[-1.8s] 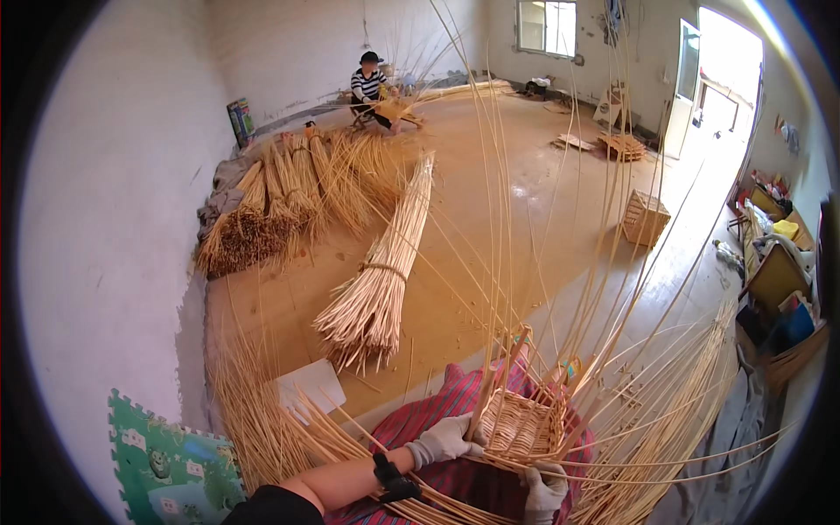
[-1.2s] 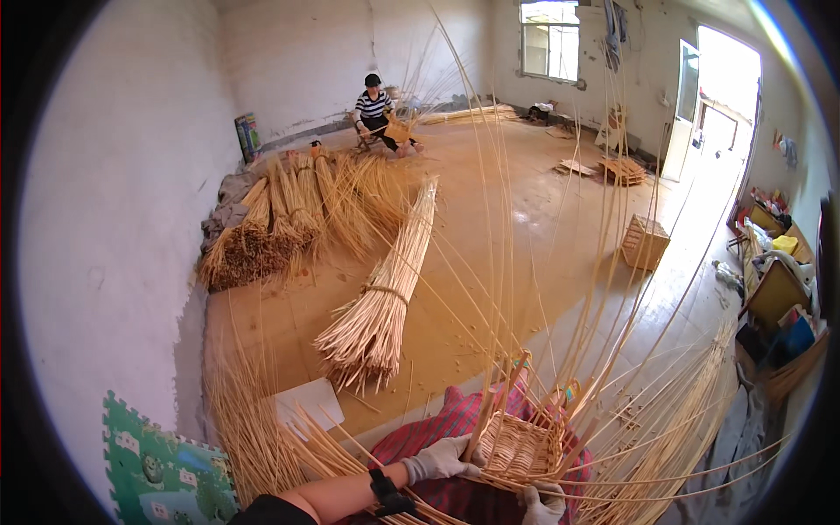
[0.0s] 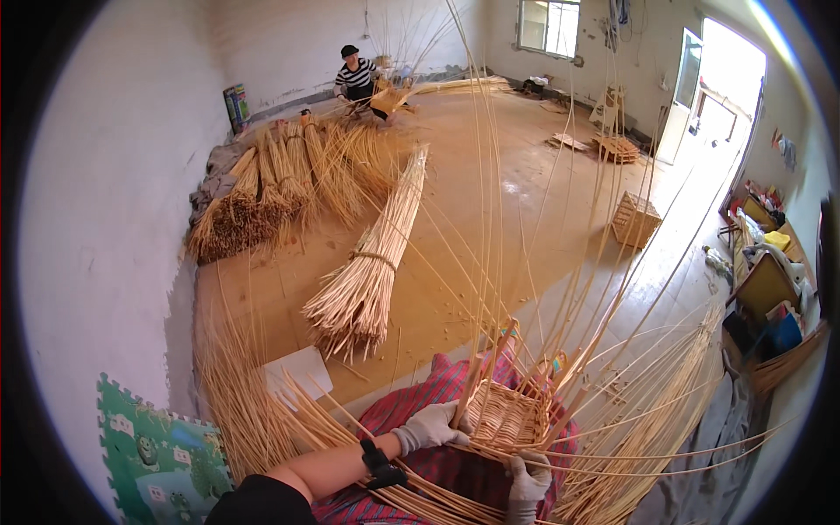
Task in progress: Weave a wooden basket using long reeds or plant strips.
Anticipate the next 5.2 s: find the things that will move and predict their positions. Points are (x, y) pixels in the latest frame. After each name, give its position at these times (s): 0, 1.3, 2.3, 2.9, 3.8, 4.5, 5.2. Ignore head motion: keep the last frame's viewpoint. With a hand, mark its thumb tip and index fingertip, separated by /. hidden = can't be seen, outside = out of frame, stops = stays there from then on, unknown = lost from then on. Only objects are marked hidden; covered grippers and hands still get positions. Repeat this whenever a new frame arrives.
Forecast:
woven wicker basket: (505, 420) (505, 422) (502, 420) (500, 422) (503, 422) (491, 426) (490, 433)
long reed strand: (630, 455) (478, 319) (588, 460) (608, 456) (632, 450) (623, 462) (623, 462)
left hand: (469, 440)/(468, 424) (468, 426)/(461, 417) (465, 431)/(461, 421) (463, 406)/(457, 402) (518, 432)/(501, 433) (414, 373)/(459, 386) (391, 393)/(385, 407)
right hand: (516, 458)/(524, 455) (482, 388)/(481, 344) (529, 456)/(521, 452) (565, 455)/(574, 451) (577, 448)/(577, 443) (496, 458)/(503, 442) (526, 486)/(534, 475)

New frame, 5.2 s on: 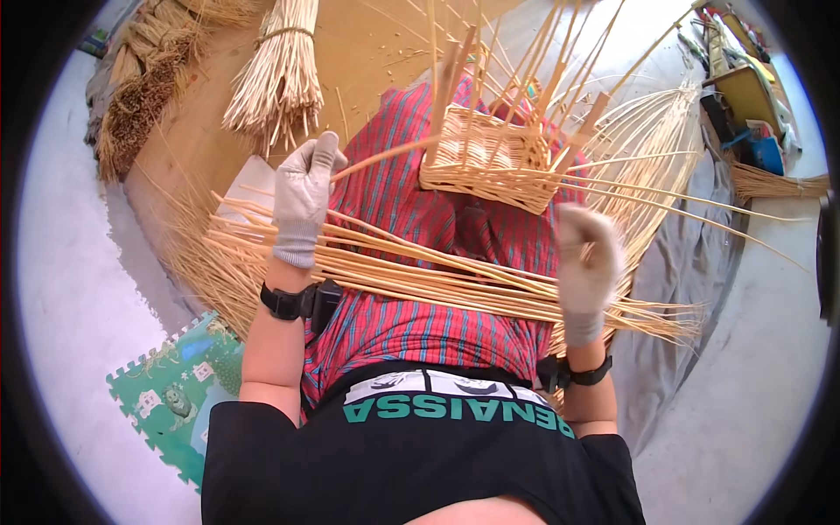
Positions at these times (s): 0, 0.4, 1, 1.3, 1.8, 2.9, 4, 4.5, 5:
woven wicker basket: (486, 157) (486, 157) (486, 155) (489, 156) (484, 158) (486, 158) (496, 155) (517, 86) (504, 72)
long reed strand: (394, 151) (651, 148) (656, 206) (654, 228) (478, 22) (661, 190) (676, 173) hidden hidden
left hand: (338, 144)/(339, 168) (434, 193)/(439, 209) (414, 172)/(418, 150) (464, 164)/(453, 150) (476, 161)/(468, 174) (451, 159)/(446, 133) (469, 156)/(499, 125) (486, 96)/(512, 49) (468, 86)/(466, 34)
right hand: (555, 228)/(562, 211) (585, 150)/(586, 130) (567, 176)/(575, 169) (562, 192)/(567, 185) (499, 92)/(502, 47) (588, 176)/(581, 170) (491, 180)/(535, 127) (528, 129)/(558, 86) (549, 159)/(540, 154)

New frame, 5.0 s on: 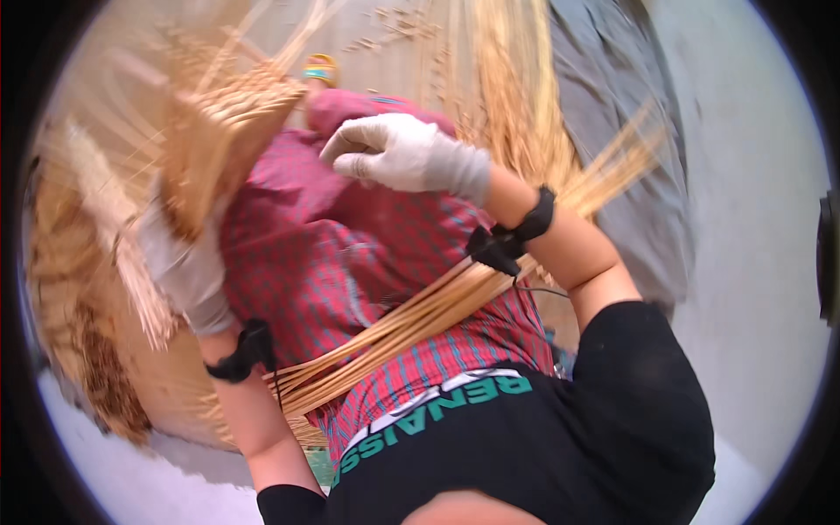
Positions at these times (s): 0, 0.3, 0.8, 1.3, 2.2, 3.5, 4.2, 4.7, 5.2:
woven wicker basket: (223, 144) (282, 138) (315, 193) (300, 202) (309, 201) (270, 237) (270, 237) (270, 237) (281, 220)
small tape measure: hidden hidden hidden (527, 280) (424, 193) (258, 103) (301, 70) (309, 90) (361, 180)
left hand: (213, 197)/(160, 174) (251, 211)/(196, 182) (302, 245)/(266, 203) (275, 272)/(235, 243) (312, 260)/(274, 241) (178, 202)/(164, 180) (160, 216)/(167, 191) (162, 229)/(170, 205) (323, 255)/(276, 223)
right hand: (340, 165)/(334, 162) (535, 321)/(535, 320) (468, 263)/(469, 256) (530, 308)/(522, 286) (391, 221)/(362, 157) (239, 112)/(255, 97) (309, 68)/(303, 61) (314, 87)/(298, 83) (372, 307)/(345, 285)

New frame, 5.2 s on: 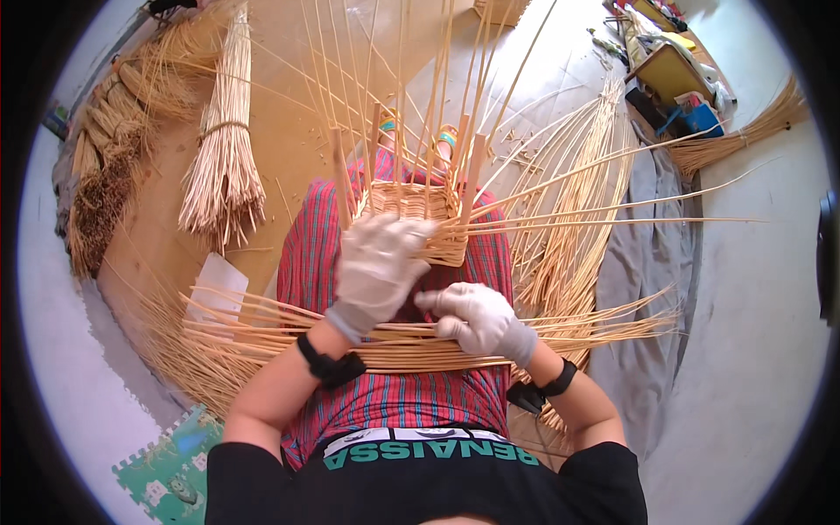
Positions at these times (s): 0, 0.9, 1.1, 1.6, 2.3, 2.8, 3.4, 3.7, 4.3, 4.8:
woven wicker basket: (413, 220) (394, 220) (397, 220) (410, 223) (413, 219) (411, 224) (411, 224) (416, 222) (410, 223) (400, 223)
small tape measure: (484, 230) (469, 344) stops
long reed strand: hidden (631, 213) (631, 209) (280, 248) (359, 259) (414, 267) (444, 479) (396, 445) (440, 423) (537, 239)
left hand: (423, 263)/(424, 216) (448, 252)/(448, 193) (439, 253)/(453, 195) (357, 213)/(374, 217) (388, 190)/(400, 149) (289, 288)/(294, 276) (337, 255)/(339, 230) (359, 262)/(353, 235) (338, 199)/(365, 212) (334, 201)/(362, 226)
right hand: (439, 314)/(430, 288) (533, 222)/(539, 220) (522, 242)/(532, 241) (443, 227)/(468, 206) (466, 196)/(479, 192) (379, 302)/(364, 301) (292, 393)/(293, 355) (309, 375)/(324, 357) (372, 368)/(373, 361) (449, 242)/(459, 239)

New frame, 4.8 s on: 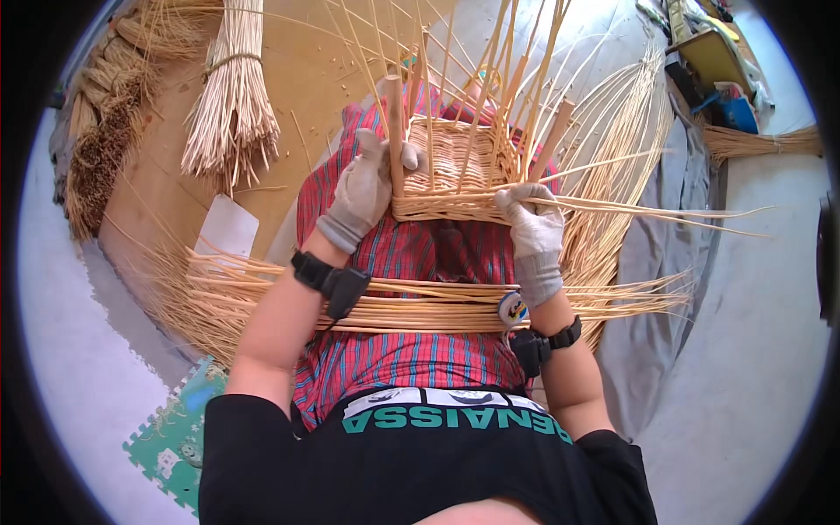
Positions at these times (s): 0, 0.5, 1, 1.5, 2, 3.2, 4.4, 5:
woven wicker basket: (454, 168) (460, 167) (456, 173) (453, 167) (455, 171) (459, 174) (509, 123) (508, 120)
long reed strand: (597, 206) (645, 217) (415, 15) (590, 171) (625, 208) (661, 191) hidden hidden
left hand: (380, 136)/(409, 167) (437, 197)/(415, 182) (429, 185)/(412, 184) (422, 179)/(409, 182) (404, 156)/(401, 162) (484, 169)/(455, 132) (425, 105)/(424, 83) (467, 86)/(472, 81)
right hand: (502, 194)/(513, 192) (503, 189)/(508, 186) (423, 97)/(421, 50) (496, 165)/(489, 158) (543, 196)/(543, 191) (566, 196)/(561, 194) (579, 174)/(580, 170) (562, 129)/(561, 124)

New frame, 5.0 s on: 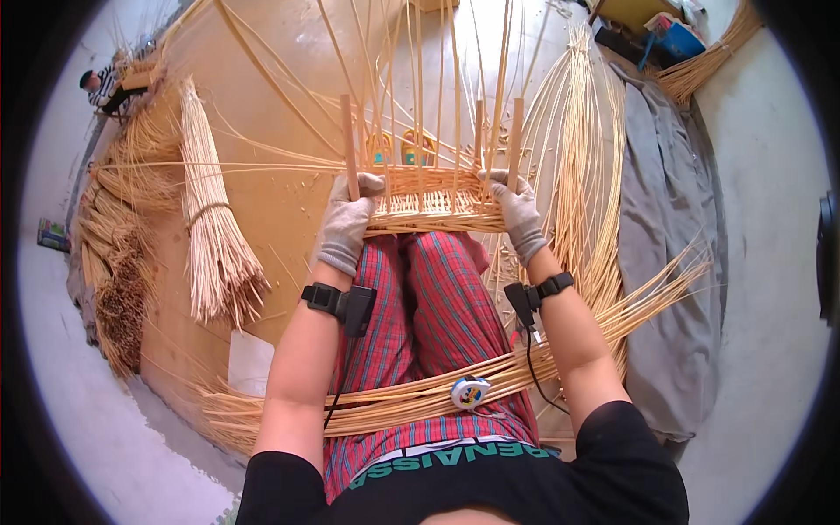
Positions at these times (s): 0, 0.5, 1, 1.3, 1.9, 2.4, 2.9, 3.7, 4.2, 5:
woven wicker basket: (430, 199) (426, 189) (405, 266) (391, 291) (385, 274) (397, 269) (391, 274) (393, 277) stops
left hand: (374, 191)/(376, 184) (361, 191)/(361, 198) (331, 276)/(322, 265) (421, 323)/(436, 280) (414, 275)/(440, 233) (408, 276)/(442, 235) (414, 286)/(440, 244) (417, 286)/(448, 250) (420, 297)/(436, 245) (318, 340)/(317, 336)
right hand: (485, 182)/(483, 177) (498, 178)/(492, 174) (470, 239)/(466, 233) (448, 307)/(456, 268) (450, 298)/(448, 267) (516, 229)/(500, 216) (468, 299)/(463, 284) (430, 238)/(444, 240) (431, 380)/(431, 364) (578, 277)/(576, 263)

